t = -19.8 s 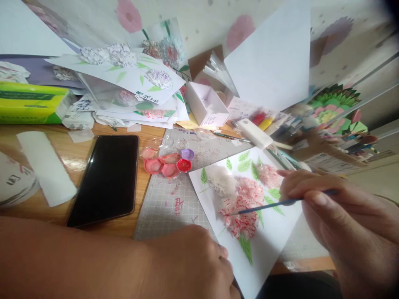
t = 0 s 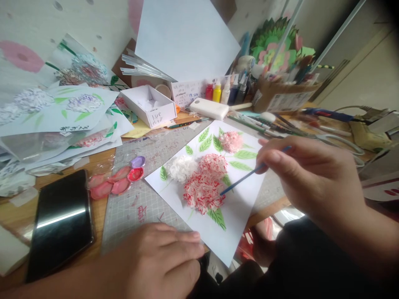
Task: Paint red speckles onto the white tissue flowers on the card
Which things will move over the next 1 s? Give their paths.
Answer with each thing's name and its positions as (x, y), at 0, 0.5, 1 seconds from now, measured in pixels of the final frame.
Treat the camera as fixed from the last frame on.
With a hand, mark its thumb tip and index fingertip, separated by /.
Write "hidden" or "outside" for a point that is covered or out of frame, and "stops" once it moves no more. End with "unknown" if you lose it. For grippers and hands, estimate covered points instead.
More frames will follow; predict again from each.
thin blue paintbrush: (254, 171) (340, 172) outside
left hand: (195, 272)/(207, 275) (212, 272)/(214, 258) unknown

